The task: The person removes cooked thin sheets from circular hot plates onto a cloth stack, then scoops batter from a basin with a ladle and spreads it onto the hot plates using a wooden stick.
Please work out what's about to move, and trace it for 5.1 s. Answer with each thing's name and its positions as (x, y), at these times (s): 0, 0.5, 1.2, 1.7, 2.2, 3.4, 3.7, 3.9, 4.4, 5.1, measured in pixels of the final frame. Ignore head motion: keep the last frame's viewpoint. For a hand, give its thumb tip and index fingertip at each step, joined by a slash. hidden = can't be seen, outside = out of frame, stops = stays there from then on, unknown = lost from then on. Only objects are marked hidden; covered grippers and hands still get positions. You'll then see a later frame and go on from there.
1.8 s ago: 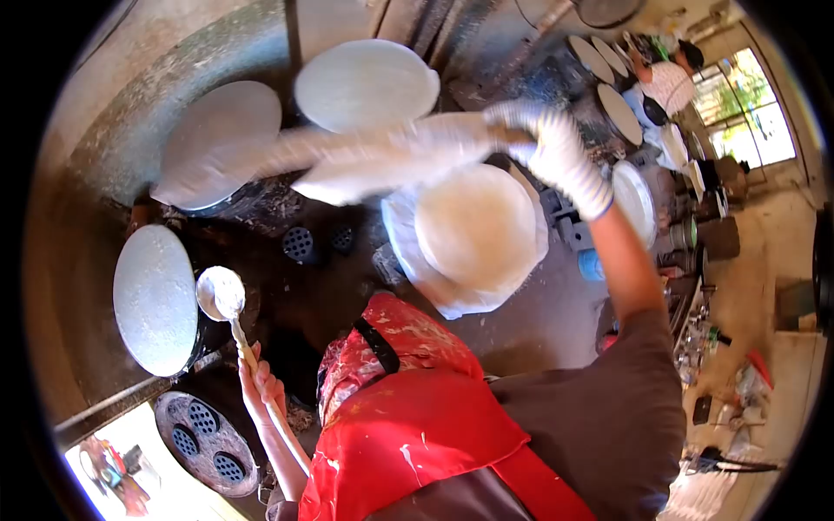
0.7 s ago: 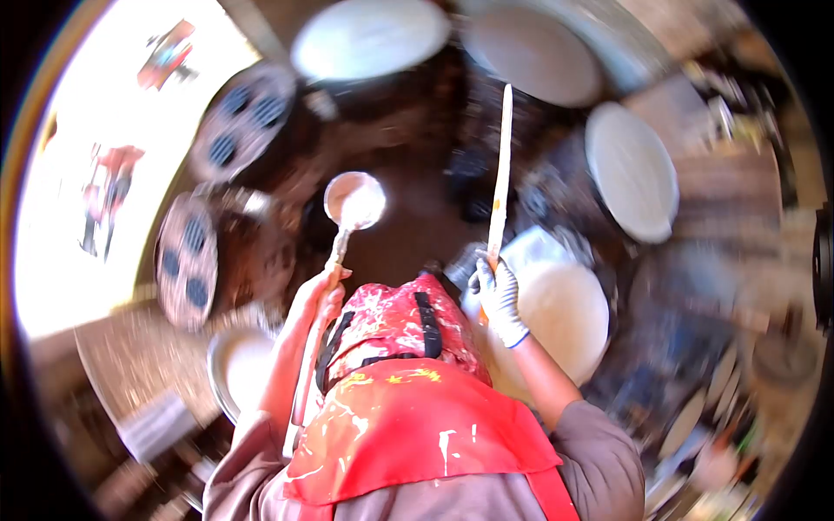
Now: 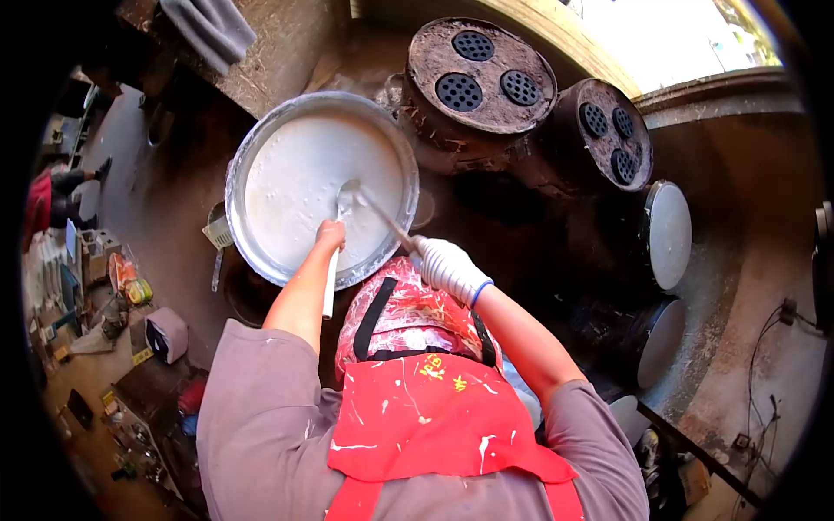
long-handled metal ladle: (338, 232) (329, 242) (307, 266) (312, 278) (609, 288) (685, 361) (690, 357) (685, 349) (684, 337) (688, 332)
flat wooden stick: (390, 223) (431, 248) (438, 222) (455, 263) (652, 332) (650, 392) (656, 381) (672, 371) (674, 364) (663, 383)
left hand: (342, 220)/(342, 234) (317, 227)/(346, 228) (307, 256)/(327, 258) (306, 252)/(319, 253) (609, 291)/(604, 301) (683, 362)/(687, 364) (687, 358)/(692, 360) (684, 353)/(687, 351) (684, 344)/(682, 339) (689, 337)/(686, 337)
right hand: (416, 256)/(420, 256) (477, 316)/(472, 280) (481, 312)/(482, 279) (483, 320)/(483, 285) (620, 382)/(623, 372) (635, 382)/(638, 391) (650, 367)/(647, 374) (662, 362)/(660, 369) (665, 356)/(663, 362) (654, 375)/(653, 378)

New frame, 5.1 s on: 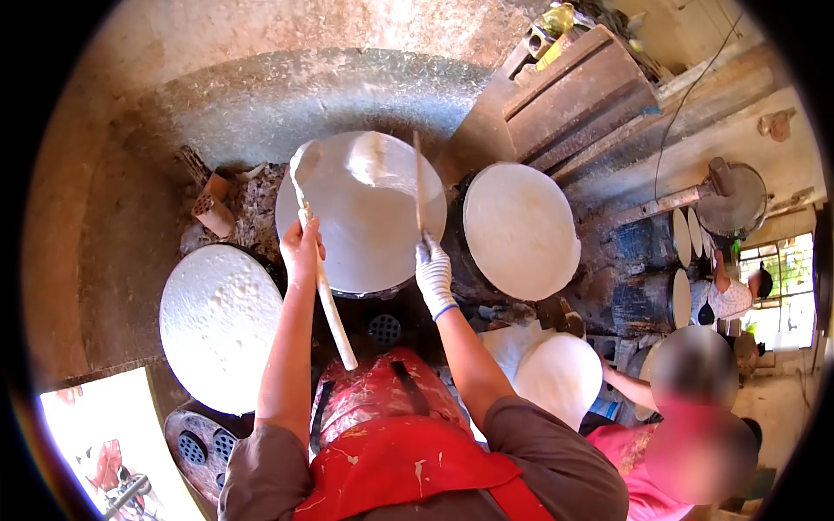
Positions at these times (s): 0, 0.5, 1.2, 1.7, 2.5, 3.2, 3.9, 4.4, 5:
long-handled metal ladle: (309, 232) (314, 245) (306, 261) (290, 276) (284, 312) (308, 330) (343, 353) (296, 394) (319, 381)
flat wooden stick: (420, 195) (409, 185) (359, 211) (386, 213) (362, 224) (386, 208) (402, 273) (354, 307) (389, 306)
left hand: (317, 218)/(320, 226) (318, 232)/(323, 239) (305, 246)/(312, 250) (290, 267)/(297, 266) (279, 298)/(285, 297) (306, 315)/(312, 322) (351, 355)/(346, 337) (302, 394)/(307, 382) (322, 379)/(323, 363)
right hand: (414, 243)/(418, 229) (420, 230)/(418, 220) (412, 238)/(405, 230) (420, 222)/(413, 215) (415, 223)/(403, 220) (440, 235)/(431, 224) (419, 331)/(419, 306) (369, 341)/(359, 341) (419, 340)/(412, 352)

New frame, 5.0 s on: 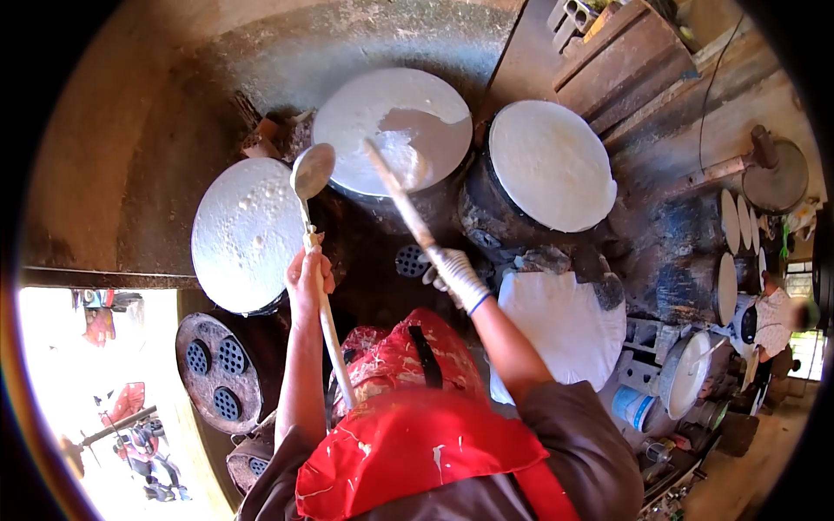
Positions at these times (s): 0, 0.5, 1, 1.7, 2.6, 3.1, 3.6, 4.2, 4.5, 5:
long-handled metal ladle: (314, 254) (341, 240) (360, 225) (329, 224) (330, 227) (316, 229) (316, 230) (332, 211) (336, 177) (350, 188)
flat wooden stick: (404, 206) (438, 182) (458, 179) (472, 141) (464, 144) (414, 132) (423, 150) (419, 150) (426, 137) (427, 190)
left hand: (316, 249)/(324, 239) (341, 232)/(349, 223) (361, 218)/(366, 211) (328, 223)/(339, 214) (322, 228)/(342, 216) (305, 236)/(331, 221) (304, 232)/(331, 220) (326, 204)/(344, 196) (333, 160)/(347, 160) (355, 165)/(363, 179)
right hand: (431, 244)/(424, 261) (481, 210)/(475, 232) (500, 212)/(500, 234) (494, 174)/(490, 192) (468, 189)/(472, 177) (432, 171)/(434, 159) (436, 188)/(439, 174) (442, 186)/(439, 175) (458, 160)/(451, 151) (455, 219)/(443, 222)

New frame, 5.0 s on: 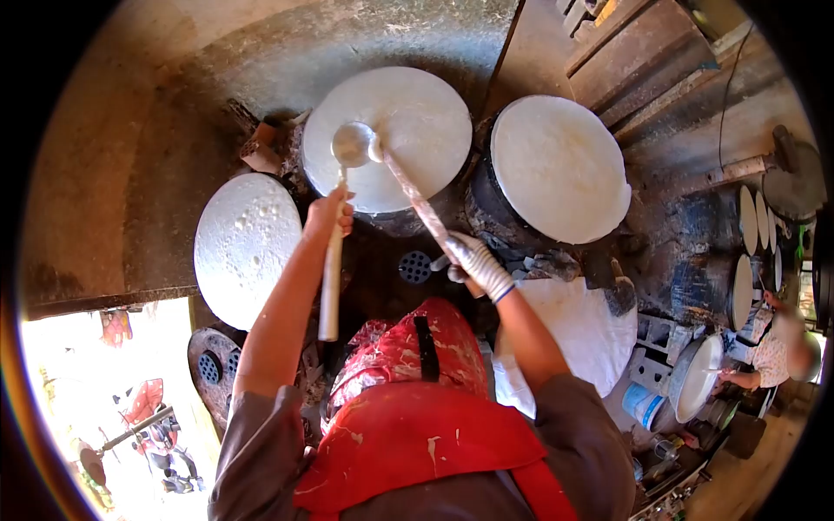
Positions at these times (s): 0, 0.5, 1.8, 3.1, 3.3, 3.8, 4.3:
long-handled metal ladle: (339, 208) (276, 173) (393, 230) (447, 372) (471, 373) (412, 393) (394, 396)
flat wooden stick: (421, 206) (410, 191) (567, 82) (535, 366) (516, 335) (539, 326) (376, 388)
left hand: (342, 185)/(352, 198) (269, 141)/(286, 134) (375, 240)/(408, 226) (437, 368)/(465, 356) (460, 371)/(485, 361) (409, 394)/(422, 386) (400, 405)/(406, 399)
right hand: (450, 238)/(440, 238) (420, 254)/(425, 238) (592, 117)/(595, 107) (558, 408)/(562, 398) (541, 375)/(545, 362) (526, 376)/(524, 375) (408, 420)/(410, 436)

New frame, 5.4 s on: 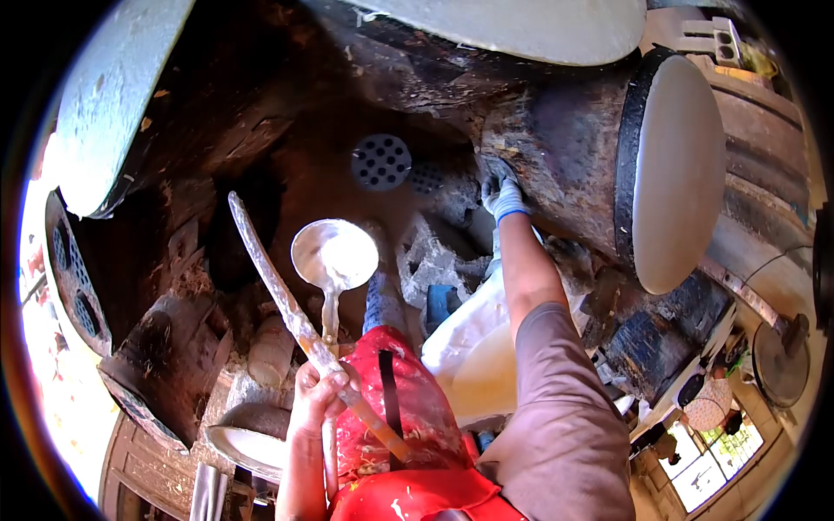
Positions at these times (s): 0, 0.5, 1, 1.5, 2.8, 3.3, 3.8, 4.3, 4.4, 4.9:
long-handled metal ladle: (330, 336) (243, 466) (277, 475) (290, 479) (288, 506) (336, 519) (719, 350) (716, 273) (725, 267) (757, 213)
flat wooden stick: (306, 336) (209, 430) (252, 501) (274, 497) outside outside (698, 384) (681, 336) (684, 342) (709, 287)
left hand: (341, 375)/(351, 370) (256, 481)/(257, 456) (265, 473)/(273, 469) (281, 476)/(283, 475) (284, 507)/(284, 502) outside/(371, 508) (737, 352)/(727, 346) (728, 291)/(727, 273) (735, 286)/(737, 267) (763, 231)/(765, 213)
right hand: (504, 171)/(496, 168) (290, 488)/(287, 479) (274, 512)/(263, 499) (296, 507)/(286, 497) outside outside (626, 432)/(652, 421) (613, 391)/(627, 378) (619, 396)/(632, 383) (683, 287)/(675, 284)

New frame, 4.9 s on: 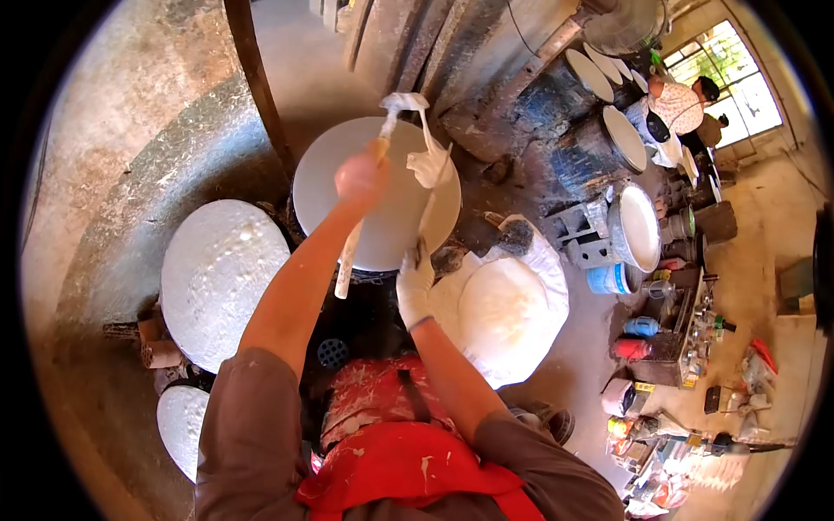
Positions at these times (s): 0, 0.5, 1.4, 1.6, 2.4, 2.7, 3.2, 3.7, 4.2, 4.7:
long-handled metal ladle: (371, 169) (335, 210) (337, 229) (339, 229) (324, 249) (318, 262) (316, 288) (315, 309) (314, 312) (332, 320)
flat wooden stick: (431, 206) (414, 188) (441, 173) (391, 171) (427, 148) (377, 188) (380, 204) (407, 184) (414, 200) (422, 230)
left hand: (384, 164)/(377, 150) (345, 194)/(342, 200) (343, 206)/(345, 216) (344, 209)/(348, 220) (326, 232)/(330, 240) (318, 248)/(323, 251) (309, 271)/(317, 271) (307, 298)/(318, 294) (307, 297)/(315, 295) (329, 303)/(336, 305)
right hand: (410, 248)/(420, 238) (405, 233)/(413, 223) (440, 214)/(441, 205) (399, 220)/(397, 210) (446, 182)/(444, 177) (432, 223)/(424, 211) (442, 218)/(431, 209) (448, 196)/(439, 187) (459, 198)/(449, 194) (478, 243)/(468, 232)

